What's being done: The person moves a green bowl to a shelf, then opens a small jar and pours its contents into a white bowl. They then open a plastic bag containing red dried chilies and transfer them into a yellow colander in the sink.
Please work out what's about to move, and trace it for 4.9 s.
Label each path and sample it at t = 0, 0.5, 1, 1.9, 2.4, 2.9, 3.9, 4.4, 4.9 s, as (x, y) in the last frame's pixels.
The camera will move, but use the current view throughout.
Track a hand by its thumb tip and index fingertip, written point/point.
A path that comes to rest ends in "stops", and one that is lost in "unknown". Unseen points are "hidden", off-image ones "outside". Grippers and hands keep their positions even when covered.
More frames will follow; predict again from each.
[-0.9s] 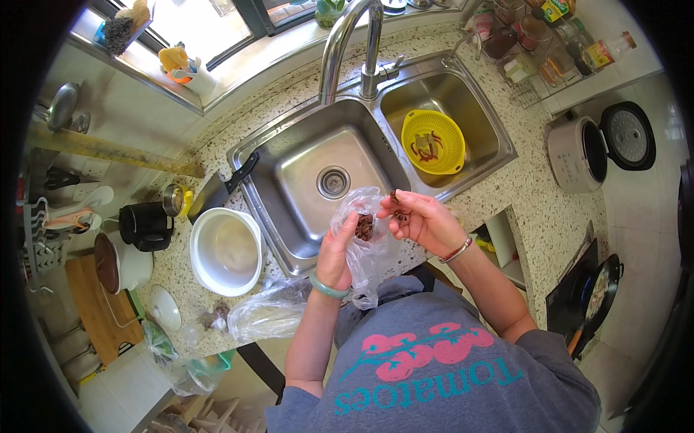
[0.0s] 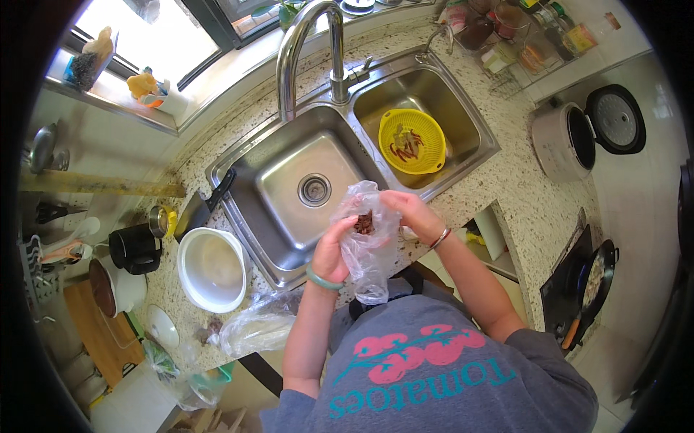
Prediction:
small clear plastic bag of brown spices: (365, 231) (364, 234) (340, 248) (307, 261) (354, 302) (270, 287) (260, 333) hidden hidden
large clear plastic bag: (260, 324) (260, 324) (260, 324) (260, 324) (260, 324) (260, 324) (260, 324) (272, 309) (271, 311)
left hand: (353, 216)/(361, 196) (322, 235)/(331, 223) (337, 249)/(334, 231) (298, 258)/(321, 249) (348, 295)/(352, 284) (282, 282)/(277, 278) (270, 348)/(243, 319) (287, 324)/(279, 317) (292, 312)/(289, 306)
right hand: (384, 195)/(375, 194) (365, 214)/(364, 205) (357, 232)/(351, 249) (328, 282)/(334, 294) (331, 300)/(335, 293) (292, 306)/(290, 290) (276, 335)/(278, 330) (294, 300)/(291, 295) (284, 321)/(277, 321)

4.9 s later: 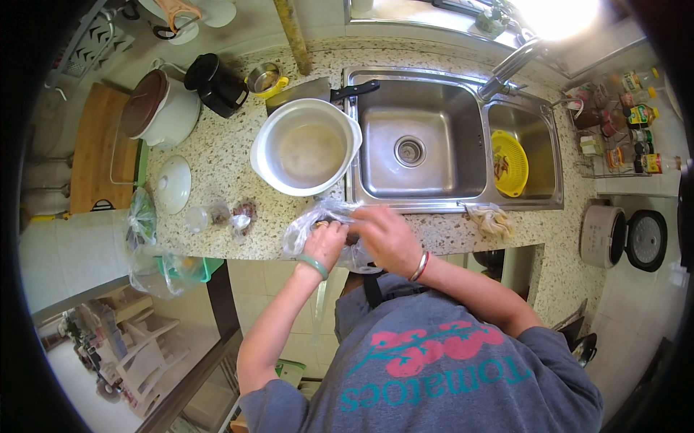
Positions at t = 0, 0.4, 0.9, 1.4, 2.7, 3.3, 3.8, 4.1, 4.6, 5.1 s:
large clear plastic bag: (327, 224) (329, 224) (329, 220) (327, 219) (336, 210) stops
piece of cinnamon bark: hidden hidden hidden hidden (456, 105) (448, 121) (441, 134) (429, 141) (435, 140) (425, 127)
left hand: (344, 238)/(343, 232) (319, 230)/(321, 206) (311, 226)/(316, 206) (315, 219)/(314, 206) (449, 107)/(457, 113) (448, 118)/(448, 116) (442, 130)/(442, 129) (428, 128)/(434, 133) (437, 134)/(438, 138) (420, 132)/(422, 138)
right hand: (363, 232)/(359, 227) (362, 219)/(360, 212) (362, 216)/(360, 207) (359, 220)/(350, 209) (517, 83)/(499, 95) (455, 107)/(440, 115) (443, 119)/(430, 128) (482, 133)/(467, 137) (491, 184)/(481, 182) (520, 193)/(514, 194)

